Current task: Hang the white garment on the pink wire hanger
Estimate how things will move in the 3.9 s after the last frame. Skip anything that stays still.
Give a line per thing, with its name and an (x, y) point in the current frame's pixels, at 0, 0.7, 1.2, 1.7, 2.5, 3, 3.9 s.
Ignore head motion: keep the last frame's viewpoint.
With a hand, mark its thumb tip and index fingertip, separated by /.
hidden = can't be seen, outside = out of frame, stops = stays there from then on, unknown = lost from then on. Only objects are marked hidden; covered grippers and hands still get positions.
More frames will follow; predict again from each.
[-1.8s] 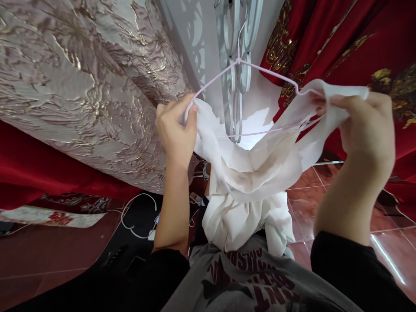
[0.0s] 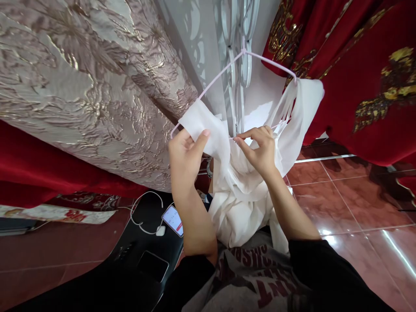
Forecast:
white garment: (247, 182) (245, 177) (246, 181) (249, 174) (253, 173) (245, 179) (243, 181)
pink wire hanger: (244, 95) (245, 96) (242, 95) (241, 95) (245, 93) (246, 93) (252, 94)
left hand: (211, 130)/(210, 128) (158, 121)/(175, 115) (195, 138)/(198, 138) (204, 135)/(205, 138) (204, 138)/(203, 139) (212, 138)/(209, 140) (197, 103)/(184, 122)

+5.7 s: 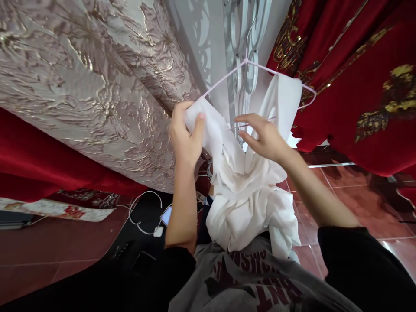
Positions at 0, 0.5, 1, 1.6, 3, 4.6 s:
white garment: (247, 179) (247, 185) (249, 186) (247, 184) (252, 180) (241, 186)
pink wire hanger: (247, 95) (251, 99) (250, 98) (249, 99) (244, 100) (257, 99)
left hand: (203, 114)/(197, 111) (218, 144)/(195, 130) (230, 123)/(215, 117) (192, 146)/(192, 135) (197, 133)/(199, 139) (188, 125)/(196, 103)
right hand: (239, 133)/(233, 127) (240, 140)/(239, 141) (241, 140)/(238, 141) (241, 143)/(236, 142) (319, 90)/(319, 105) (265, 132)/(269, 136)

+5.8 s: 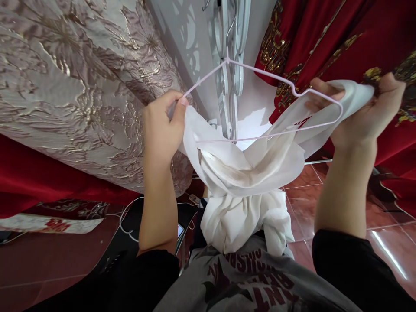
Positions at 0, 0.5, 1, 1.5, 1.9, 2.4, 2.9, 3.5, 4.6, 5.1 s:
white garment: (246, 180) (244, 180) (240, 182) (238, 181) (237, 183) (236, 186) (235, 183) (232, 182) (243, 180) (244, 181)
pink wire hanger: (240, 100) (236, 99) (235, 100) (234, 96) (239, 99) (238, 100) (238, 98) (228, 101) (233, 101) (228, 103)
left hand: (184, 102)/(191, 109) (183, 105)/(189, 108) (193, 104)/(197, 109) (191, 128)/(180, 107) (211, 142)/(178, 126) (220, 139)/(195, 119) (161, 127)/(149, 121) (195, 137)/(204, 140) (189, 132)/(199, 140) (185, 131)/(194, 139)
right hand: (383, 79)/(327, 100) (396, 89)/(353, 125) (301, 76)/(338, 105) (242, 126)/(237, 120) (233, 137)/(234, 138) (232, 139)/(234, 142) (232, 139)/(235, 141) (239, 138)/(239, 133) (276, 108)/(275, 114) (349, 111)/(329, 108)

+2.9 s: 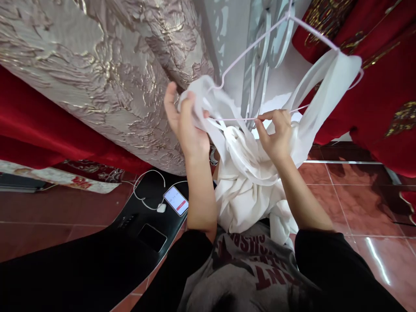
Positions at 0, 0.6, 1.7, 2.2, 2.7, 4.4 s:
white garment: (252, 169) (251, 167) (263, 167) (262, 169) (260, 173) (260, 165)
pink wire hanger: (276, 69) (267, 70) (271, 71) (263, 73) (287, 74) (278, 68)
left hand: (183, 95)/(171, 87) (217, 113)/(227, 117) (213, 105)/(221, 117) (208, 104)/(216, 115) (226, 123)/(224, 121) (227, 72)/(213, 58)
right hand: (257, 120)/(259, 123) (268, 120)/(268, 114) (322, 88)/(318, 95) outside/(388, 96) (290, 113)/(290, 120) outside/(361, 82)

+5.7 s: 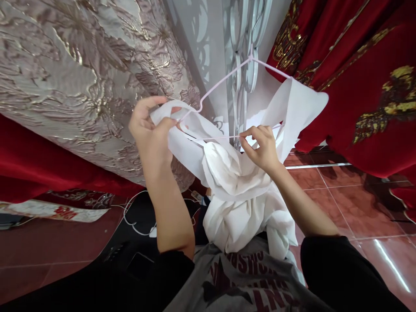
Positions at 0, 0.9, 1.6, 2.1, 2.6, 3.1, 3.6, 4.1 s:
white garment: (242, 180) (248, 182) (249, 182) (248, 182) (253, 180) (249, 188) (239, 187) (243, 186)
pink wire hanger: (249, 97) (235, 101) (238, 100) (239, 101) (239, 103) (244, 103) (254, 100) (253, 100)
left hand: (180, 116)/(164, 104) (204, 130)/(202, 136) (211, 136)/(212, 139) (211, 137)/(211, 140) (210, 139)/(210, 139) (220, 146)/(218, 140) (170, 135)/(157, 120) (212, 106)/(204, 90)
right hand: (243, 139)/(242, 140) (271, 134)/(275, 118) (283, 116)/(293, 129) (300, 106)/(299, 116) (374, 89)/(348, 99) (258, 132)/(255, 138) (258, 133)/(260, 139) (257, 135)/(260, 144)

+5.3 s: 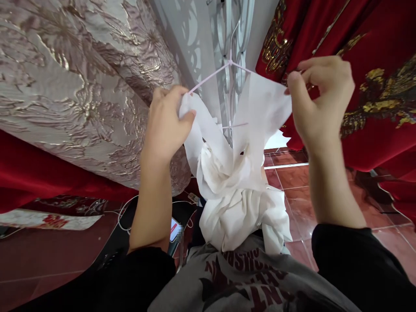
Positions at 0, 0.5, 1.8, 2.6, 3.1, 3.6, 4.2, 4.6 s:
pink wire hanger: (231, 95) (233, 98) (236, 100) stops
left hand: (193, 121)/(192, 96) (201, 146)/(186, 141) (218, 145)/(216, 142) (157, 146)/(153, 139) (163, 134)/(182, 149) (168, 134)/(183, 148) (164, 133)/(179, 147) (163, 136)/(177, 147)
right hand: (287, 81)/(283, 101) (229, 134)/(224, 134) (232, 140)/(227, 140) (231, 139)/(227, 140) (284, 113)/(294, 103) (281, 112)/(290, 123) (300, 96)/(307, 118) (392, 58)/(332, 106)

